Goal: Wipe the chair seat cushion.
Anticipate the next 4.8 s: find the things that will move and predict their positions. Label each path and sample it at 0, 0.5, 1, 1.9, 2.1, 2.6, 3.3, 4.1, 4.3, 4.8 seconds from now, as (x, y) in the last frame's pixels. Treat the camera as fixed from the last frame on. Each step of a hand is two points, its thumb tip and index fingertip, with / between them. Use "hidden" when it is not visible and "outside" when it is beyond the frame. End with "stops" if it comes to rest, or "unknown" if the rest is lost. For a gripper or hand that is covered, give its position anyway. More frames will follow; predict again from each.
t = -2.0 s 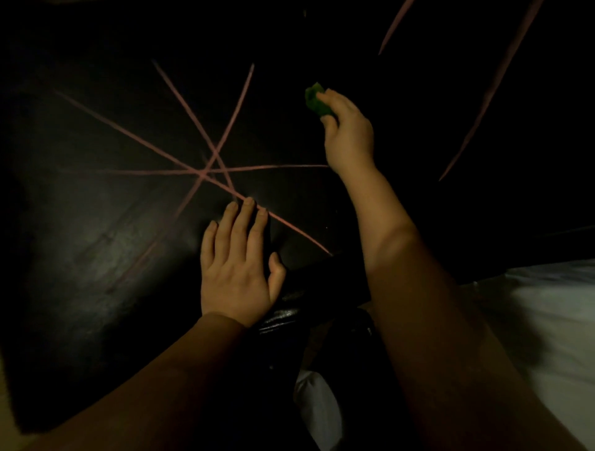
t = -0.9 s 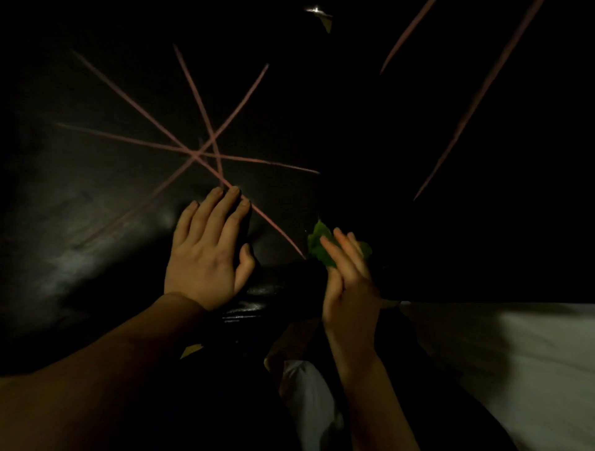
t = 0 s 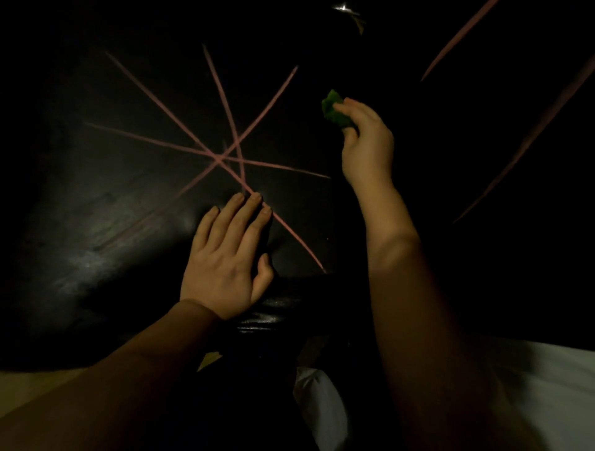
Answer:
green cleaning cloth: (338, 110) (335, 264) (330, 217) (328, 126) (330, 189) (330, 261) (303, 82) (342, 233) (331, 245) (318, 113)
left hand: (262, 249)/(260, 205) (254, 251)/(254, 208) (254, 251)/(256, 207) (264, 249)/(260, 205) (265, 249)/(261, 204) (267, 248)/(262, 204) (299, 235)/(279, 194) (295, 237)/(277, 196) (286, 243)/(272, 200) (256, 253)/(259, 207)
right hand: (352, 131)/(342, 105) (341, 281)/(317, 258) (339, 240)/(316, 218) (340, 147)/(321, 120) (341, 210)/(317, 184) (337, 274)/(313, 255) (319, 100)/(299, 76) (346, 248)/(323, 226) (333, 260)/(315, 237) (331, 137)/(314, 110)

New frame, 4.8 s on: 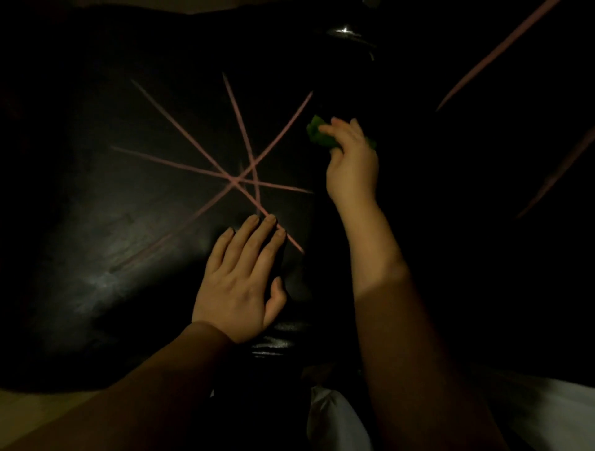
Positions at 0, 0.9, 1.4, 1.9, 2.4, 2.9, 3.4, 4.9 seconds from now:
green cleaning cloth: (330, 134) (335, 154) (362, 293) (443, 251) (481, 227) (470, 193) (445, 147) (398, 365)
black office chair with pink marks: (236, 188) (236, 188) (236, 188) (237, 185) (237, 183) (235, 182) (239, 184) (240, 202)
left hand: (274, 274)/(275, 228) (275, 273)/(274, 227) (278, 270)/(275, 226) (323, 251)/(301, 212) (347, 219)/(316, 188) (358, 197)/(323, 172) (360, 183)/(325, 160) (309, 259)/(302, 214)
right hand: (344, 156)/(325, 131) (352, 175)/(329, 149) (357, 287)/(337, 262) (389, 232)/(378, 203) (396, 203)/(398, 170) (402, 175)/(397, 142) (400, 156)/(388, 128) (349, 317)/(346, 295)

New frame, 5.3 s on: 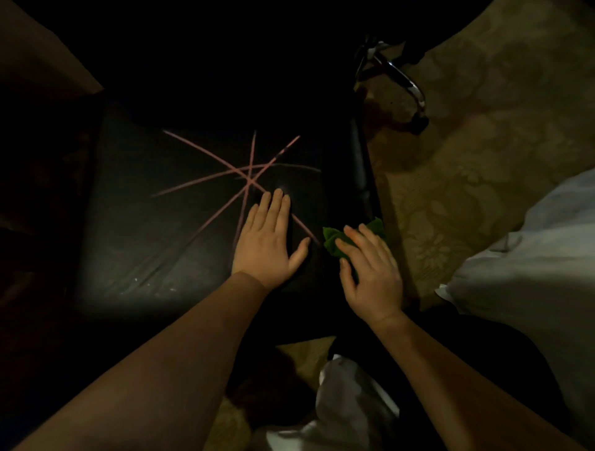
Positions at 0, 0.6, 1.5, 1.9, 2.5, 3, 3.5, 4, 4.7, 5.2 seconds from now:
green cleaning cloth: (350, 239) (358, 228) (303, 212) (291, 218) (291, 218) (291, 218) (400, 357) (375, 293) (341, 152) (340, 157)
black office chair with pink marks: (237, 197) (238, 194) (238, 198) (241, 197) (253, 214) (279, 265) (262, 253) stops
left hand: (305, 237)/(283, 195) (301, 232)/(284, 197) (136, 234)/(115, 206) (112, 214)/(84, 190) (124, 224)/(91, 200) (148, 279)/(117, 254) (287, 294)/(277, 259) (283, 291)/(274, 255) (272, 276)/(264, 240) (272, 277)/(264, 240)
right hand: (346, 254)/(340, 237) (352, 245)/(344, 227) (307, 202)/(307, 176) (329, 179)/(342, 154) (338, 202)/(350, 174) (379, 268)/(390, 238) (365, 332)/(346, 306) (371, 293)/(345, 269) (350, 163)/(333, 145) (332, 157)/(338, 152)

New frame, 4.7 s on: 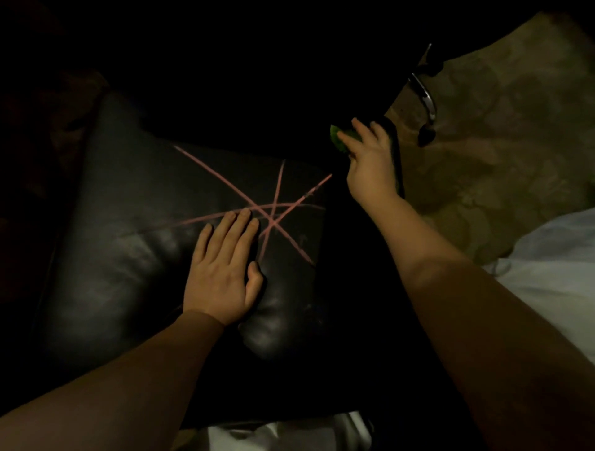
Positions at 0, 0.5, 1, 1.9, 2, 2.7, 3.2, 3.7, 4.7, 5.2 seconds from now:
green cleaning cloth: (351, 139) (350, 144) (354, 193) (331, 378) (335, 372) (342, 294) (350, 167) (344, 123) (336, 161) (324, 281)
right hand: (356, 155)/(342, 133) (339, 145)/(346, 141) (350, 201)/(342, 190) (324, 350)/(320, 326) (313, 364)/(318, 328) (339, 308)/(328, 276) (351, 184)/(341, 158) (350, 133)/(349, 112) (331, 169)/(330, 150) (315, 273)/(311, 247)

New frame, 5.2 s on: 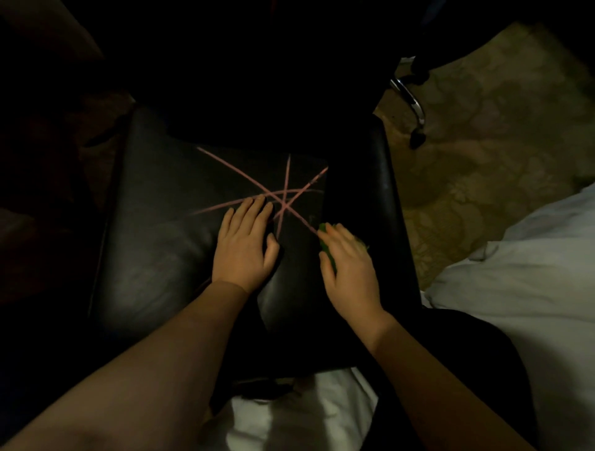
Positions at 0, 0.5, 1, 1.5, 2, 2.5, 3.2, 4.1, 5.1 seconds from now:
green cleaning cloth: (335, 242) (337, 281) (327, 288) (329, 219) (328, 153) (325, 137) (323, 212) (309, 328) (315, 248)
left hand: (271, 236)/(268, 209) (254, 244)/(255, 215) (245, 248)/(253, 218) (241, 249)/(251, 215) stops
right hand: (324, 251)/(320, 230) (324, 296)/(335, 251) (319, 314)/(324, 287) (325, 223)/(328, 211) (328, 154)/(329, 144) (326, 144)/(322, 129) (325, 223)/(313, 208) (317, 345)/(298, 331) (323, 247)/(311, 234)

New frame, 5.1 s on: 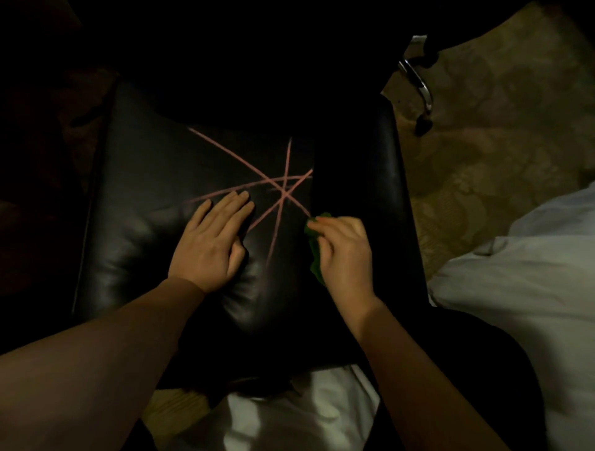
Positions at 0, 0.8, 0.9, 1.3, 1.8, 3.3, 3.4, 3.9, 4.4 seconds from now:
green cleaning cloth: (318, 244) (314, 121) (313, 119) (307, 120) (310, 183) (308, 240) (307, 220) (307, 127) (302, 102)
left hand: (236, 240)/(247, 204) (235, 240)/(246, 204) (235, 241)/(246, 203) (236, 241)/(246, 203) (239, 239)/(248, 205) (206, 246)/(200, 210) stops
right hand: (326, 242)/(314, 228) (322, 110)/(312, 100) (322, 108)/(314, 96) (315, 126)/(308, 108) (314, 196)/(302, 179) (318, 258)/(303, 244) (319, 237)/(303, 224) (316, 132)/(305, 120) (305, 104)/(302, 89)

